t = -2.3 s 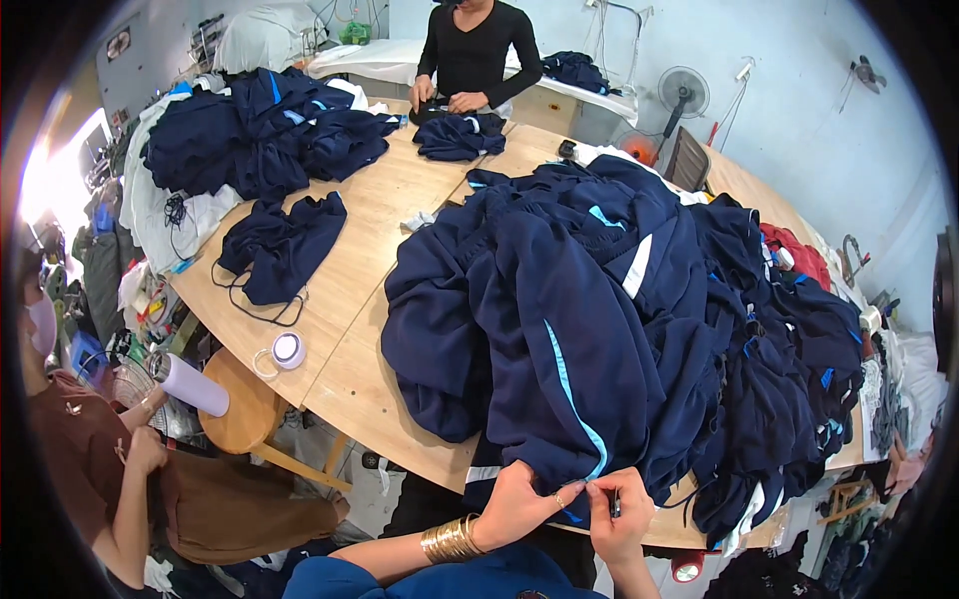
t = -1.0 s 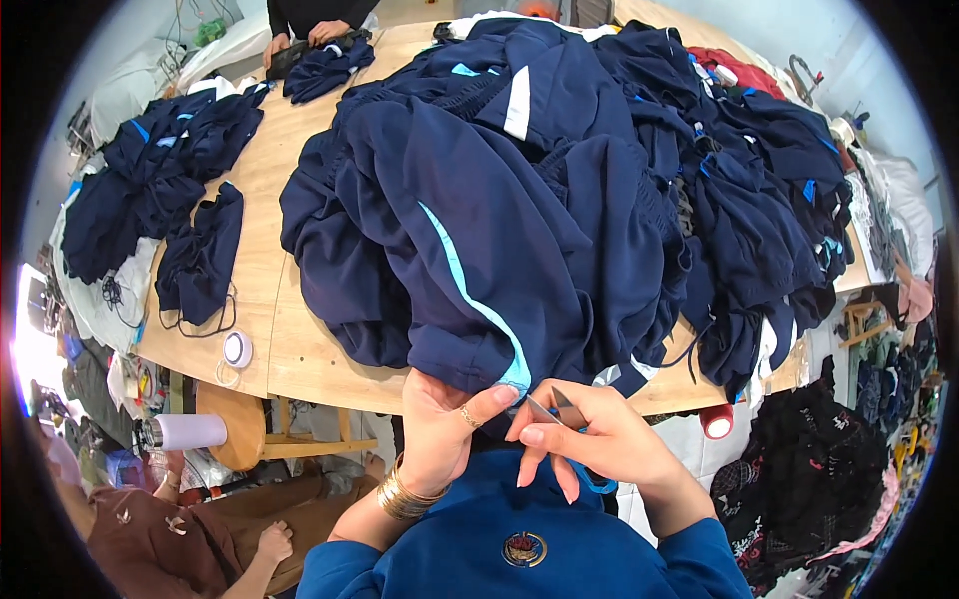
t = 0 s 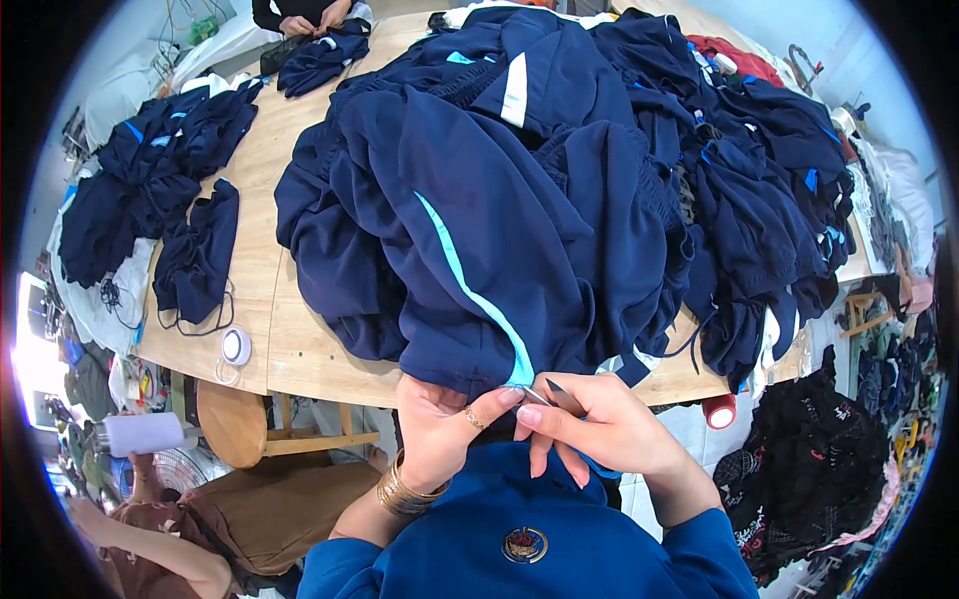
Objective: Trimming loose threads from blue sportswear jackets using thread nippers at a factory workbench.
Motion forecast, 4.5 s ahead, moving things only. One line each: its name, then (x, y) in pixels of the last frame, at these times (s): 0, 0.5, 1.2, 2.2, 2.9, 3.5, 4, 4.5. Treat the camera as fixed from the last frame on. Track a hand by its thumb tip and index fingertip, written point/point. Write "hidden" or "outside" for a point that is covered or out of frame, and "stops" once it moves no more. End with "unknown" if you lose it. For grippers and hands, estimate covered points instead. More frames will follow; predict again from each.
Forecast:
left hand: (510, 394)/(480, 338) (511, 391)/(478, 333) (522, 403)/(488, 337) (519, 402)/(485, 342) (520, 397)/(492, 356) (518, 397)/(491, 361) (519, 394)/(492, 362) (522, 396)/(498, 358)
right hand: (529, 406)/(529, 430) (526, 404)/(520, 420) (559, 383)/(551, 427) (539, 421)/(534, 443) (539, 413)/(525, 424) (537, 412)/(525, 421) (540, 410)/(524, 428) (547, 402)/(529, 432)

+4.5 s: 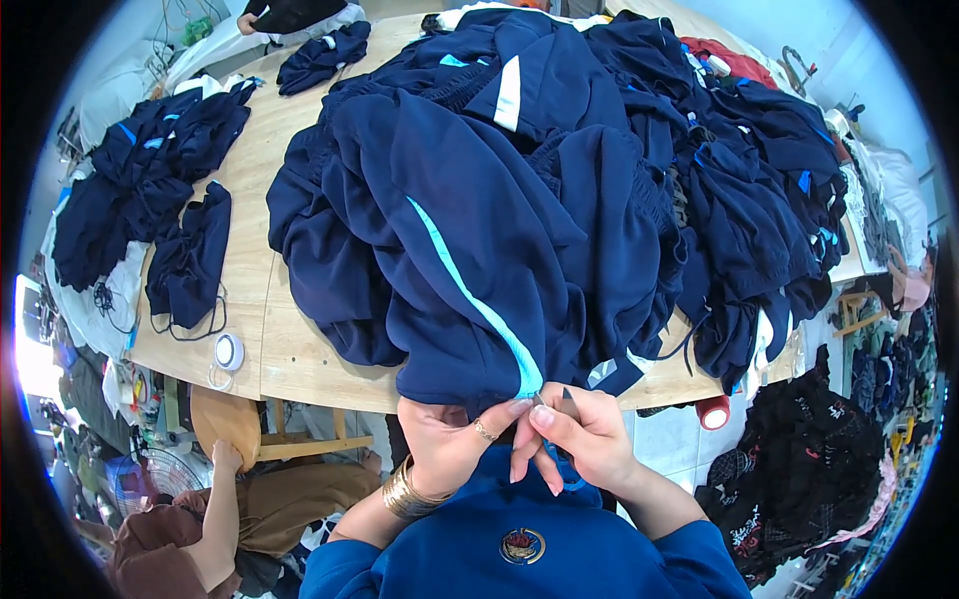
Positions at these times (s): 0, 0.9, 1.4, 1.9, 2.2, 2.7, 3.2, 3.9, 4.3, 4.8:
blue-handled thread nippers: (568, 418) (573, 419) (574, 419) (588, 429) (595, 416) (590, 419) (598, 395) (607, 398) (573, 410) (611, 365)
left hand: (517, 401)/(493, 364) (514, 402)/(484, 356) (516, 406)/(489, 362) (520, 405)/(494, 365) (523, 403)/(501, 368) (530, 398)/(517, 376) (535, 389)/(520, 364) (535, 397)/(501, 338) (535, 392)/(508, 357) (529, 380)/(501, 336)
right hand: (542, 408)/(524, 438) (535, 420)/(526, 442) (537, 419)/(527, 442) (537, 408)/(546, 389) (546, 400)/(552, 384) (562, 397)/(564, 383) (580, 381)/(582, 370) (561, 396)/(566, 379) (562, 396)/(566, 379) (583, 362)/(588, 351)

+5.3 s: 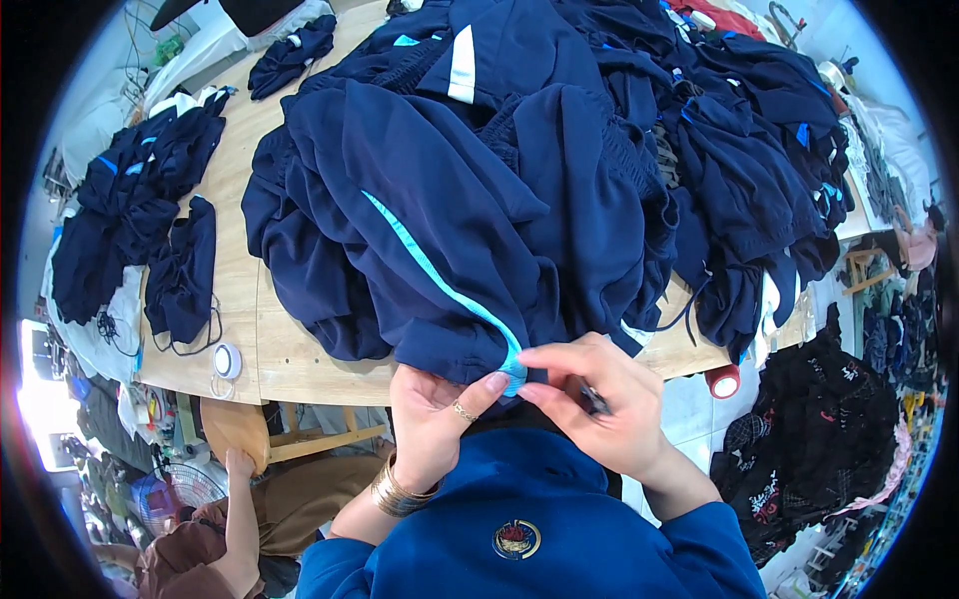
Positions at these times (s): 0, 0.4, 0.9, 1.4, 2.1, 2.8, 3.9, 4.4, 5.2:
navy sportswear garment with light blue stripe: (430, 234) (425, 233) (425, 233) (424, 234) (427, 236) (424, 234) (425, 232) (469, 236) (487, 215)
blue-handled thread nippers: (592, 398) (602, 351) (604, 368) (599, 377) (559, 394) (593, 367) (608, 341) (537, 307) (592, 358)
left hand: (497, 378)/(462, 326) (475, 371)/(451, 323) (464, 366)/(446, 316) (442, 365)/(459, 325) (478, 377)/(459, 324) (486, 377)/(472, 322) (438, 371)/(456, 346) (378, 342)/(404, 350) (487, 354)/(495, 334)
right hand: (537, 387)/(541, 357) (564, 349)/(551, 313) (577, 370)/(562, 346) (561, 373)/(552, 346) (534, 407)/(541, 389) (542, 378)/(552, 339) (585, 333)/(584, 327) (525, 330)/(527, 320) (562, 366)/(569, 340)

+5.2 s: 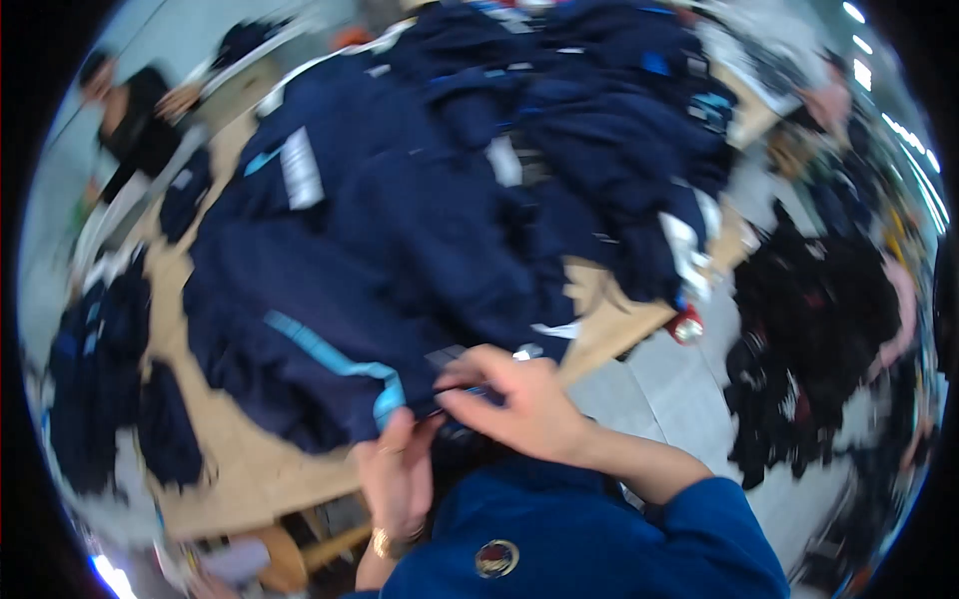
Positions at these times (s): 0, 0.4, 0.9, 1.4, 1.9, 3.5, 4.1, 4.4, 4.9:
navy sportswear garment with light blue stripe: (337, 307) (303, 340) (301, 342) (300, 345) (302, 346) (299, 346) stops
blue-handled thread nippers: (477, 383) (473, 384) (460, 387) (459, 421) (460, 447) (438, 440) stops
left hand: (392, 416)/(395, 396) (386, 429)/(385, 408) (393, 440)/(395, 416) (397, 442)/(382, 420) (400, 446)/(384, 422) (389, 436)/(380, 425) (387, 436)/(374, 419) stops
right hand: (450, 402)/(449, 377) (439, 403)/(440, 391) (437, 391)/(438, 392) (457, 443)/(451, 419) (447, 460)/(446, 445) (435, 449)/(426, 432) (437, 448)/(428, 431) (435, 451)/(430, 436) (432, 447)/(423, 429)

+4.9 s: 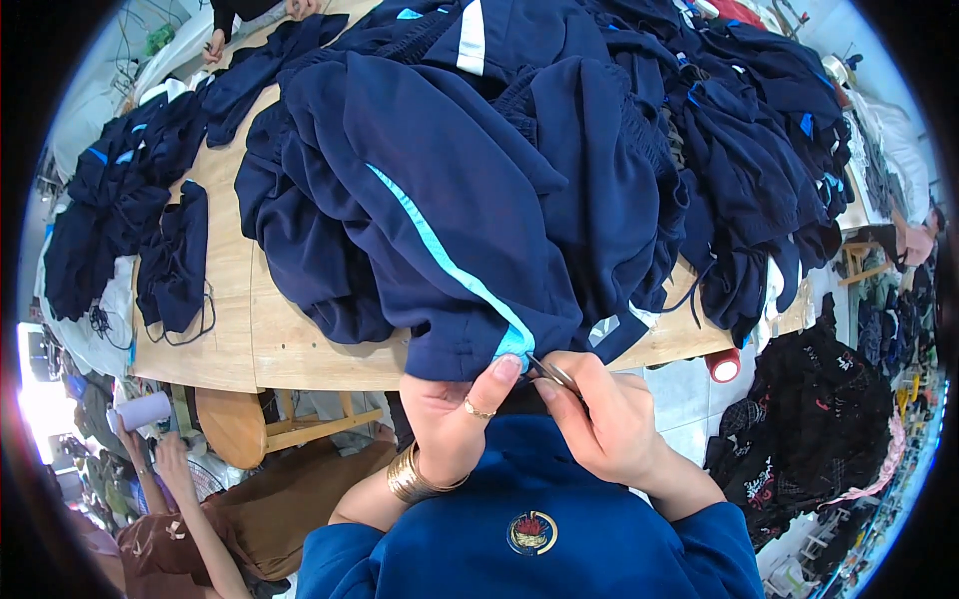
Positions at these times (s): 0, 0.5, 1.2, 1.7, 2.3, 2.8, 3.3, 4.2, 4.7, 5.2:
blue-handled thread nippers: (563, 382) (571, 379) (559, 383) (562, 382) (561, 380) (564, 376) (569, 379) (565, 367) (575, 371) (583, 383)
left hand: (507, 363)/(495, 336) (514, 366)/(504, 340) (492, 367)/(489, 317) (494, 356)/(480, 325) (495, 354)/(478, 329) (503, 356)/(483, 330) (502, 355)/(485, 330) (510, 351)/(491, 328) (517, 352)/(498, 327) (530, 354)/(506, 318)
right hand: (544, 387)/(547, 365) (554, 388)/(550, 370) (550, 397)/(546, 377) (552, 396)/(547, 376) (551, 395)/(545, 374) (546, 384)/(546, 370) (555, 386)/(543, 378) (552, 374)/(542, 372) (559, 329)/(555, 380) (604, 324)/(588, 381)

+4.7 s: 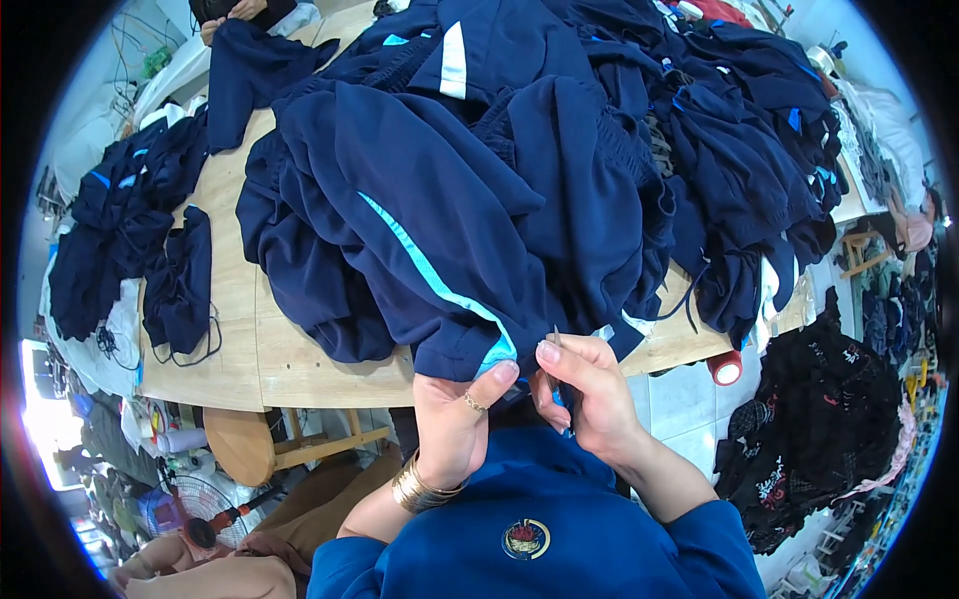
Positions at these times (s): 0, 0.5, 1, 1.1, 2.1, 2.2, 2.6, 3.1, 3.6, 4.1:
blue-handled thread nippers: (562, 382) (570, 393) (615, 377) (608, 378) (563, 382) (555, 376) (596, 352) (560, 413) (549, 405) (550, 403)
left hand: (506, 365)/(487, 342) (518, 367)/(494, 333) (499, 366)/(474, 342) (499, 367)/(474, 342) (500, 377)/(511, 352) (496, 370)/(507, 350) (465, 333)/(460, 313) (491, 374)/(476, 345) (498, 378)/(483, 356) (500, 380)/(486, 359)
right hand: (544, 342)/(543, 391) (588, 335)/(576, 391) (558, 371)/(558, 338) (545, 373)/(546, 339) (534, 394)/(534, 391) (528, 390)/(529, 390) (560, 363)/(564, 358) (535, 404)/(525, 412) (526, 401)/(518, 406) (529, 399)/(525, 406)

